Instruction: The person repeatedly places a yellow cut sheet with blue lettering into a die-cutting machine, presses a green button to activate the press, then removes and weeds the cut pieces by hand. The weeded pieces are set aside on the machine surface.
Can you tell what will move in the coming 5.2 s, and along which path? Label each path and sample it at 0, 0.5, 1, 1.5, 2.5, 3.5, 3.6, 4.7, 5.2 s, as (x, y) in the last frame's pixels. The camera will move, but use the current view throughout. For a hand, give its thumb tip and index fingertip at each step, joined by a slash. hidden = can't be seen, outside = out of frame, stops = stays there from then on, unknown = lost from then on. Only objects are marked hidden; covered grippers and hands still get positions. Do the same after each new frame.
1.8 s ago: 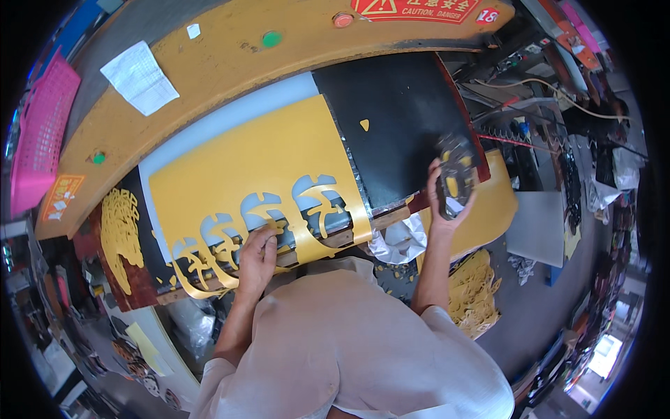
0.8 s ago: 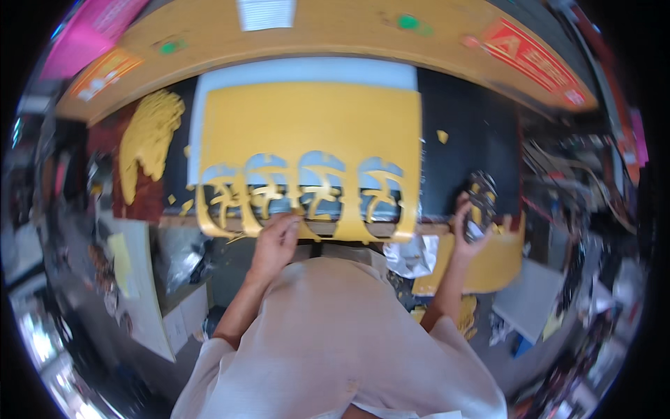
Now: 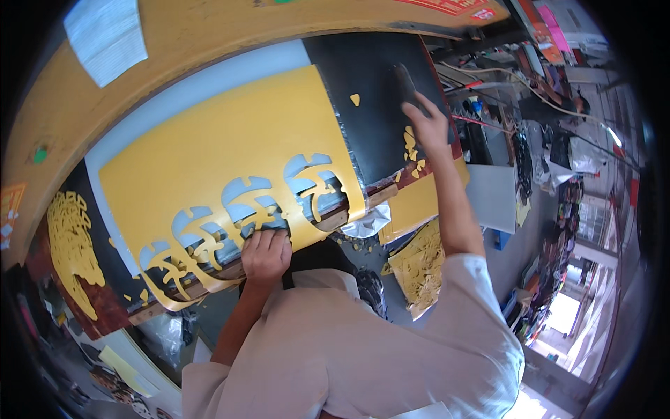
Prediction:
metal cutting die: (406, 88) (387, 78) stops
large yellow sheet with cutouts: (230, 178) (230, 171) (217, 170) (213, 158) (220, 155) stops
bunch of small yellow scraps: (411, 150) (405, 134) (422, 193) hidden hidden hidden hidden hidden hidden
left hand: (285, 238)/(284, 231) (269, 230)/(268, 227) (254, 226)/(253, 223) (252, 233)/(248, 230) (259, 194)/(254, 196) (253, 198)/(248, 195) (253, 198)/(248, 195) (250, 202)/(245, 194) (250, 202)/(245, 192)
right hand: (410, 108)/(413, 100) (395, 135)/(401, 123) (409, 191)/(410, 178) (409, 189)/(409, 188) (512, 47)/(510, 47) stops

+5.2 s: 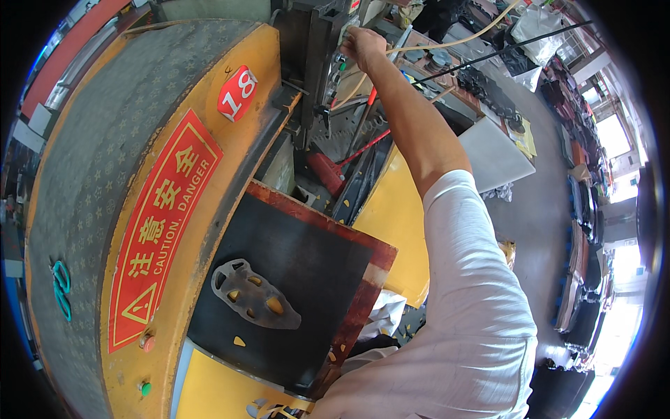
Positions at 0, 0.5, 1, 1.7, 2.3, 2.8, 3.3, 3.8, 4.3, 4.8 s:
metal cutting die: (254, 295) (254, 295) (254, 295) (254, 295) (236, 278) (239, 399) outside outside outside outside
left hand: (270, 406)/(262, 404) (270, 406)/(261, 403) (271, 408)/(261, 404) outside outside/(281, 418) outside outside outside stops
right hand: (346, 27)/(349, 31) (347, 27)/(349, 31) (347, 27)/(350, 31) (352, 31)/(352, 37) (251, 290)/(238, 261) (253, 372)/(230, 355) outside outside outside/(187, 416) outside

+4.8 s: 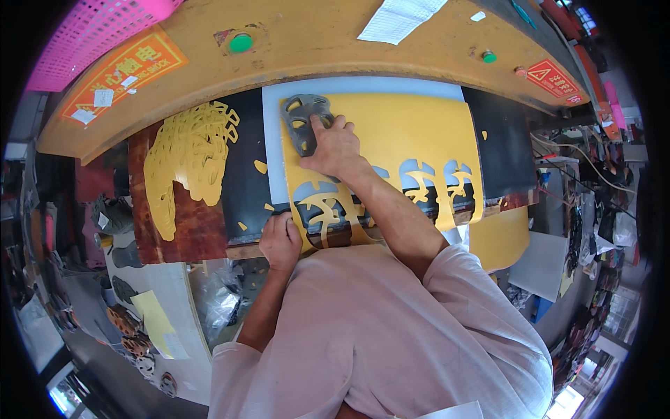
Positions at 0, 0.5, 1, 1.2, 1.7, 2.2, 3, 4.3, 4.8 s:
metal cutting die: (310, 126) (310, 130) (308, 74) (308, 74) (308, 74) hidden hidden (336, 143) (352, 161)
large yellow sheet with cutouts: (382, 162) (382, 162) (382, 162) (382, 162) (382, 162) (382, 162) (382, 162) (389, 173) (384, 192)
sliding press table with cutting board: (340, 168) (340, 168) (338, 172) (339, 181) (336, 143) (347, 121) (333, 124) (330, 177) (330, 177)
left hand: (289, 221)/(290, 215) (292, 226)/(293, 220) (292, 236)/(294, 241) (296, 242)/(294, 247) (282, 168)/(279, 175) (278, 116)/(270, 115) (280, 118)/(274, 119) (305, 187)/(308, 194) (331, 143)/(331, 140)
right hand: (308, 162)/(318, 118) (331, 145)/(345, 123) (365, 136)/(365, 149) (363, 140)/(368, 151) (392, 102)/(384, 108) (489, 82)/(500, 82) (402, 114)/(406, 119) (348, 164)/(341, 132) (361, 175)/(352, 143)

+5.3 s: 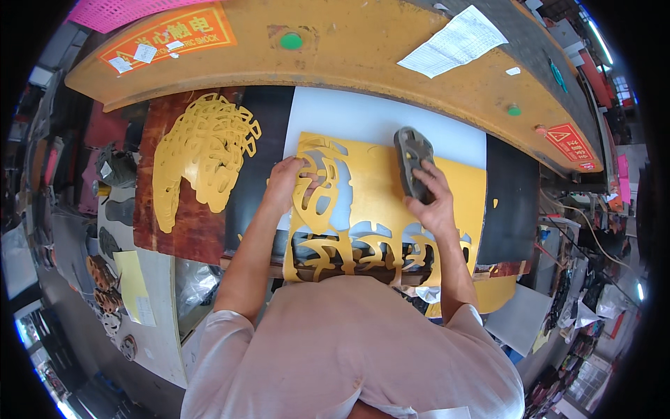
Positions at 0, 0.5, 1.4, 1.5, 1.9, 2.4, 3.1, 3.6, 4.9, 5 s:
metal cutting die: (415, 164) (413, 179) (413, 179) (413, 179) (413, 179) (413, 172) (421, 165) (418, 177) (405, 135) (405, 135)
sliding press table with cutting board: (343, 186) (343, 186) (343, 186) (343, 186) (343, 186) (343, 186) (343, 186) (343, 186) (361, 177) (366, 166)
yellow cut shoe upper piece: (316, 194) (266, 210) (297, 181) (299, 181) (269, 184) (209, 138) hidden hidden hidden hidden
left hand: (302, 160)/(308, 163) (271, 167)/(280, 178) (282, 162)/(299, 162) (287, 166)/(305, 167) (256, 163)/(265, 180) (193, 119)/(185, 112) (356, 177)/(355, 159) (377, 240)/(378, 235) (316, 215)/(318, 214) (319, 206)/(321, 204)
right hand: (408, 197)/(413, 171) (341, 166)/(339, 147) (309, 214)/(307, 189) (305, 212)/(305, 196) (333, 244)/(329, 239) (416, 192)/(420, 180) (408, 188)/(422, 168) (414, 210)/(421, 184) (434, 163)/(437, 151) (452, 165)/(453, 158)

